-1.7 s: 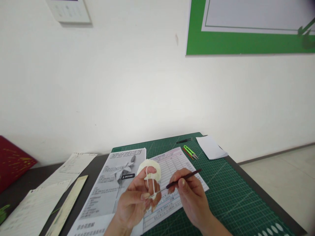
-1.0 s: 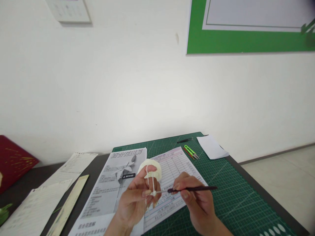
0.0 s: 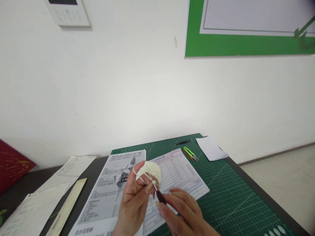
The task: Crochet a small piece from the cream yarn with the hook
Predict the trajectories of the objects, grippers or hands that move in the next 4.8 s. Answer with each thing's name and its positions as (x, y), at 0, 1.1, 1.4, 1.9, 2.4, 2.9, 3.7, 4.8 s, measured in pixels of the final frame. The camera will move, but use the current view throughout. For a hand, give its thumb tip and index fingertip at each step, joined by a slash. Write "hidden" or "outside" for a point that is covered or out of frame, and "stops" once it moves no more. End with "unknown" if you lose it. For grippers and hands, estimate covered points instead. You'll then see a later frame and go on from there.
dark-handled crochet hook: (165, 203) (178, 175) (178, 177) (180, 193) (180, 182) (181, 182) (177, 176) (178, 185)
small cream yarn crochet piece: (154, 184) (156, 184) (160, 181) (155, 182) (152, 184) (151, 190) (156, 191) (156, 185)
left hand: (151, 186)/(141, 163) (153, 185)/(147, 167) (158, 183)/(151, 167) (153, 187)/(153, 162) (149, 188)/(152, 161) (146, 193)/(156, 165) (153, 194)/(155, 168) (153, 190)/(153, 164)
right hand: (168, 216)/(158, 209) (178, 173)/(175, 172) (175, 178)/(172, 175) (173, 195)/(168, 191) (179, 185)/(176, 180) (182, 185)/(178, 184) (180, 172)/(176, 174) (175, 188)/(172, 184)

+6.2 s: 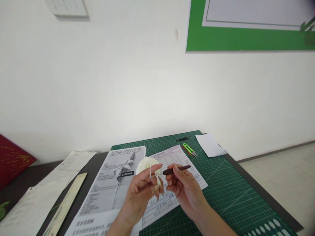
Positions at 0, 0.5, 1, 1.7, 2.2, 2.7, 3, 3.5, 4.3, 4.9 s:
dark-handled crochet hook: (172, 171) (173, 171) (172, 173) (174, 172) (174, 171) (174, 171) (178, 173) (175, 178) (178, 177) (176, 195)
small cream yarn crochet piece: (158, 182) (157, 183) (158, 186) (158, 185) (158, 185) (158, 185) (157, 182) (156, 186) (156, 194) (153, 179)
left hand: (159, 185)/(160, 165) (154, 187)/(160, 168) (156, 193)/(162, 171) (153, 189)/(156, 172) (155, 192)/(158, 175) (155, 191)/(158, 165) (156, 188)/(157, 166) (151, 192)/(159, 165) (152, 198)/(159, 171) (150, 185)/(150, 161)
right hand: (174, 168)/(169, 167) (174, 168)/(169, 169) (175, 168)/(170, 171) (176, 166)/(171, 168) (176, 166)/(171, 167) (176, 167)/(172, 169) (179, 173)/(174, 171) (178, 177)/(173, 176) (183, 172)/(177, 175) (171, 195)/(166, 187)

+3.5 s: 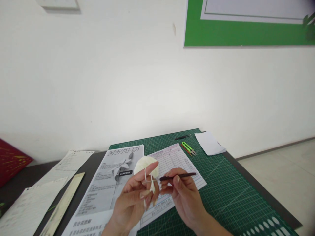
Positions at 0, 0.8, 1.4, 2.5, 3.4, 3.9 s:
dark-handled crochet hook: (172, 178) (176, 177) (173, 196) (179, 184) (181, 185) (183, 191)
small cream yarn crochet piece: (152, 187) (152, 195) (150, 180) (149, 200) (149, 199) (149, 196)
left hand: (147, 193)/(156, 164) (148, 199)/(156, 171) (147, 185)/(147, 161) (143, 202)/(157, 182) (143, 201)/(157, 181) (144, 198)/(157, 178)
right hand: (175, 177)/(170, 176) (180, 172)/(175, 175) (168, 196)/(162, 188) (184, 184)/(175, 187) (184, 186)/(175, 187) (182, 197)/(173, 196)

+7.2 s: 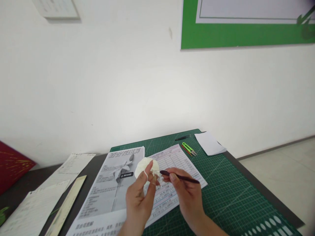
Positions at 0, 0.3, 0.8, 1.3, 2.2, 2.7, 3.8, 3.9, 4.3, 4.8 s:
dark-handled crochet hook: (176, 176) (171, 192) (171, 176) (175, 177) (179, 180) (180, 181) (175, 175) stops
small cream yarn crochet piece: (155, 174) (151, 176) (149, 180) (147, 183) (148, 188) (147, 190) (150, 179) (151, 179) (150, 177) (150, 180)
left hand: (156, 179)/(150, 162) (149, 182)/(148, 161) (145, 186)/(151, 163) (141, 188)/(150, 167) (144, 194)/(155, 171) (142, 194)/(152, 174) (154, 182)/(156, 174) (154, 182)/(156, 171) (152, 181)/(152, 169) (152, 183)/(151, 167)
right hand: (171, 178)/(167, 173) (168, 195)/(161, 188) (172, 178)/(169, 173) (176, 179)/(173, 175) (178, 181)/(174, 181) (179, 184)/(175, 185) (177, 176)/(173, 173) stops

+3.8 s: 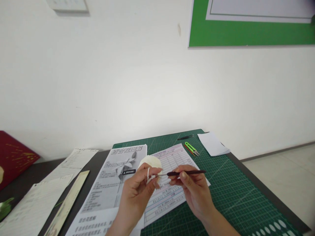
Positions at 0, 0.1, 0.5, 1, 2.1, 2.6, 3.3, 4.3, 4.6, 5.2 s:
dark-handled crochet hook: (180, 173) (180, 173) (180, 173) (182, 173) (186, 181) (181, 172) (178, 173) (183, 173) (186, 173) (190, 172)
small cream yarn crochet piece: (155, 176) (155, 176) (154, 174) (155, 177) (155, 182) (158, 177) (157, 180) (162, 178) (162, 181) (154, 175)
left hand: (158, 180)/(161, 171) (158, 179)/(161, 169) (157, 178)/(157, 166) (157, 180)/(156, 164) (157, 183)/(157, 164) (158, 182)/(160, 165) (158, 176)/(157, 158) (167, 178)/(159, 159) (163, 175)/(160, 158) (156, 172)/(154, 159)
right hand: (182, 174)/(178, 171) (182, 173)/(178, 170) (181, 174)/(178, 170) (182, 175)/(179, 172) (182, 185)/(179, 184) (179, 172)/(178, 168) (176, 172)/(173, 168) (166, 180)/(166, 178) (166, 177)/(168, 174) (169, 175)/(172, 174)

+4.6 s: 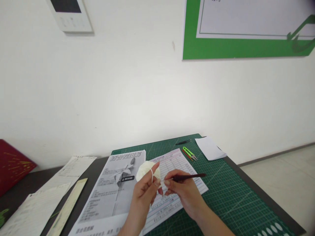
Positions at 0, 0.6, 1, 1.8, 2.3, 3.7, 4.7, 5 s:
dark-handled crochet hook: (183, 178) (187, 176) (191, 177) (188, 179) (189, 182) (192, 176) (180, 169) (184, 172)
small cream yarn crochet piece: (160, 187) (153, 180) (154, 182) (158, 181) (165, 183) (171, 191) (157, 185) (156, 188)
left hand: (161, 180)/(159, 164) (155, 177)/(153, 165) (155, 176)/(156, 167) (157, 178)/(158, 188) (161, 183)/(163, 191) (136, 172)/(140, 169) (156, 185)/(152, 192) (155, 188)/(151, 194)
right hand: (165, 183)/(167, 179) (167, 180)/(170, 179) (170, 176)/(173, 176) (167, 181)/(170, 181) (168, 181)/(169, 183) (172, 190)/(175, 187) (160, 186)/(164, 182) (164, 189)/(167, 184)

